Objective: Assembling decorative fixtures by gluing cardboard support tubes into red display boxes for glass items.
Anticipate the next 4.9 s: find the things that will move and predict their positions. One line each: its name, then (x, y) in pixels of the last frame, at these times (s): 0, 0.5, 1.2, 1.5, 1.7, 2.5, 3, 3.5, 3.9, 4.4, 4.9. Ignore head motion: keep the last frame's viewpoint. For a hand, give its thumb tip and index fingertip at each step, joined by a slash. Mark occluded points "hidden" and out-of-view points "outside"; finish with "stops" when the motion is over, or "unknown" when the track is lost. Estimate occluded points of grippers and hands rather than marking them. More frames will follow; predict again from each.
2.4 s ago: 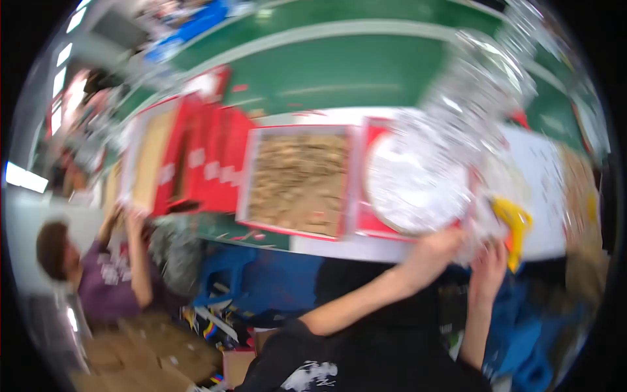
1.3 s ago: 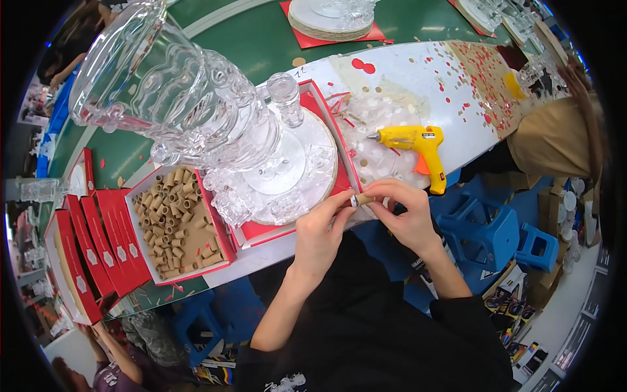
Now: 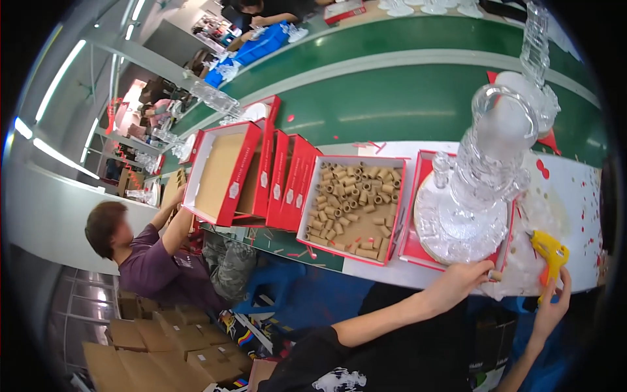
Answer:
yellow hot glue gun: (552, 255) (552, 251) (532, 320) (532, 314) (530, 316) (529, 309) (528, 313) (525, 315) (539, 308) (566, 249) (566, 252)
left hand: (485, 280)/(493, 266) (486, 280)/(492, 267) (481, 286)/(493, 270) (471, 273)/(482, 262) (471, 271)/(480, 258) (471, 272)/(480, 259) (472, 270)/(480, 257) (474, 272)/(481, 259) (474, 271)/(481, 258) (477, 270)/(478, 262) (479, 267)/(481, 262)
right hand: (552, 281)/(560, 270) (557, 272)/(551, 279) (516, 335)/(526, 309) (511, 342)/(507, 337) (509, 345)/(510, 327) (510, 334)/(509, 321) (508, 339)/(508, 323) (500, 340)/(506, 325) (519, 324)/(523, 313) (552, 251)/(551, 248) (553, 253)/(552, 248)

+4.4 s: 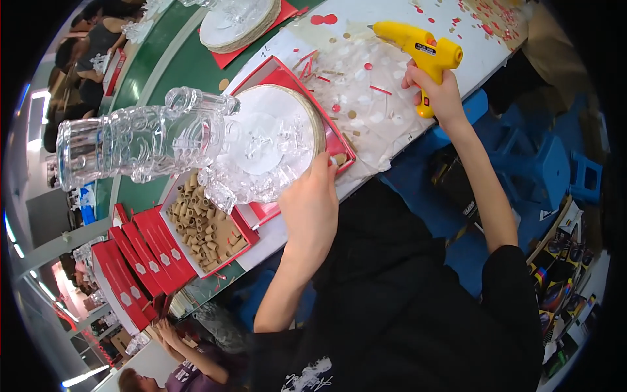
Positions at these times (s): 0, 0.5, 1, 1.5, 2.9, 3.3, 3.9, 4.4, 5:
yellow hot glue gun: (426, 51) (430, 53) (433, 56) (426, 57) (435, 42) (431, 48) (388, 71) (295, 125) (297, 121)
small cardboard tube: (338, 160) (343, 156) (353, 172) hidden hidden hidden hidden hidden hidden
glass fixture on round white base: (196, 142) (196, 142) (196, 142) (111, 99) (95, 235) stops
red display box: (274, 142) (274, 142) (274, 142) (184, 117) (109, 224) stops
red display box: (116, 286) (116, 286) (116, 286) (116, 286) (100, 255) (278, 144) (301, 148) (296, 153) (297, 153)
left hand: (332, 168)/(326, 161) (336, 161)/(333, 156) (212, 166)/(131, 177) (63, 92)/(50, 95) (139, 307)/(132, 305) (316, 203)/(314, 183) (288, 207)/(280, 198) (284, 204)/(281, 201) (283, 204)/(281, 201)
right hand: (410, 68)/(409, 67) (415, 68)/(411, 65) (420, 75)/(413, 61) (417, 73)/(413, 61) (429, 56)/(425, 50) (424, 65)/(422, 55) (387, 116)/(380, 85) (305, 152)/(302, 136) (309, 146)/(308, 131)

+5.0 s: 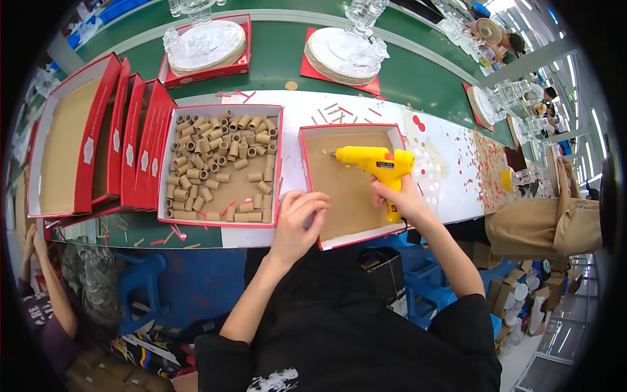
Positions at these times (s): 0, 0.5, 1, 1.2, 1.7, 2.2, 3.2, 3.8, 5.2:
yellow hot glue gun: (379, 167) (422, 171) (419, 164) (418, 163) (419, 163) (422, 164) (411, 192) (412, 194) (392, 232)
right hand: (375, 188)/(376, 177) (415, 194)/(409, 182) (418, 184)/(406, 179) (414, 181)/(407, 179) (412, 181)/(411, 185) (411, 184)/(414, 188) (409, 214)/(408, 224) (408, 214)/(408, 224) (393, 259)/(392, 261)

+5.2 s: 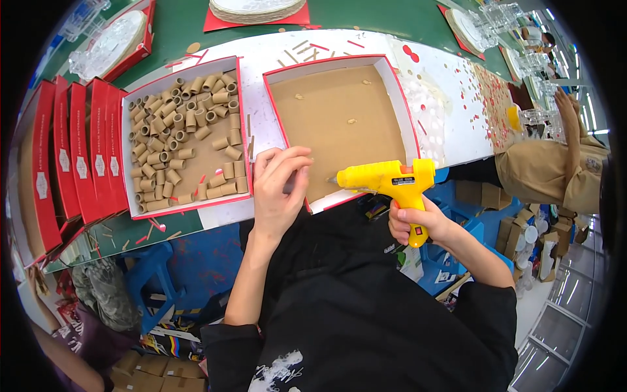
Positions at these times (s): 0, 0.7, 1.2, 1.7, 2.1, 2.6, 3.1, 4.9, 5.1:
yellow hot glue gun: (394, 181) (400, 179) (451, 173) (450, 173) (453, 174) (481, 133) (451, 111) stops
glass fixture on round white base: (257, 6) (257, 6) (257, 6) (257, 6) (257, 6) (257, 6) (257, 6) (295, 86) (309, 75)
right hand: (398, 215)/(397, 215) (404, 210)/(400, 215) (449, 201)/(442, 209) (438, 199)/(438, 204) (432, 202)/(435, 204) (467, 153)/(448, 152) (455, 125)/(453, 130) stops

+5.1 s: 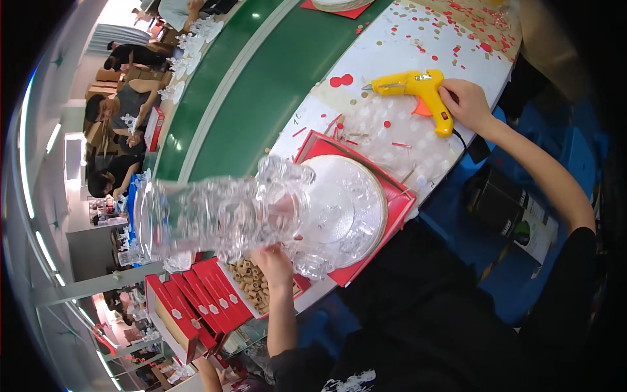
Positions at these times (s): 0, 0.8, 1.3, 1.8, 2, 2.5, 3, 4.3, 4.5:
red display box: (341, 208) (341, 208) (341, 208) (341, 208) (341, 208) (341, 208) (341, 208) (335, 200) (346, 193)
glass fixture on round white base: (274, 214) (295, 208) (296, 189) (325, 174) (326, 168) (322, 168) (301, 168) (313, 181) (350, 156)
left hand: (260, 236)/(274, 223) (299, 221)/(301, 209) (281, 225)/(288, 214) (304, 201)/(308, 181) (317, 185)/(319, 165) (316, 182)/(316, 166) (296, 196)/(297, 182) (339, 273)/(341, 257) (355, 262)/(351, 247)
right hand: (443, 90)/(445, 92) (446, 89)/(447, 88) (446, 84)/(450, 86) (419, 100)/(422, 105) (336, 141)/(331, 137) (316, 174)/(300, 167) (300, 171)/(284, 159) (406, 214)/(395, 209) (398, 200)/(385, 190)

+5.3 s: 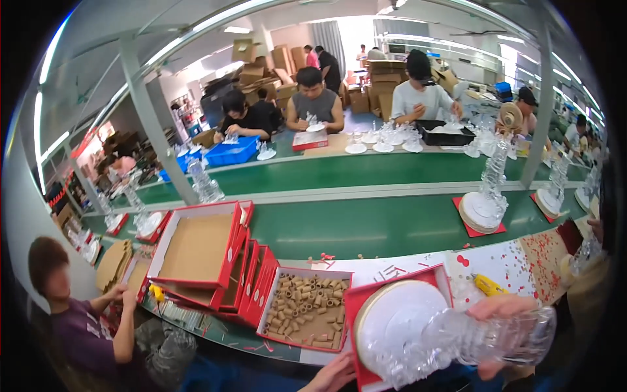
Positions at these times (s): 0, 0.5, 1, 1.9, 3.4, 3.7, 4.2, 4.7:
yellow hot glue gun: (490, 287) (490, 287) (490, 287) (497, 293) (436, 355) stops
red display box: (400, 328) (362, 360) (406, 310) (400, 302) stops
glass fixture on round white base: (446, 336) (432, 373) (437, 286) (415, 267) stops
small cardboard tube: hidden hidden hidden (337, 340) (361, 344) (361, 345) stops
left hand: (349, 360)/(354, 346) (331, 328)/(369, 313) (309, 345)/(335, 336) (337, 343)/(336, 331) (356, 349)/(358, 337) (359, 351)/(360, 338) (361, 354)/(361, 338) (360, 357)/(357, 340)
right hand: (462, 372)/(499, 308) outside/(500, 348) (462, 263)/(474, 226) (495, 311)/(502, 313) (436, 383)/(428, 374) (435, 384)/(428, 373) (438, 379)/(429, 372) (439, 379)/(433, 371)

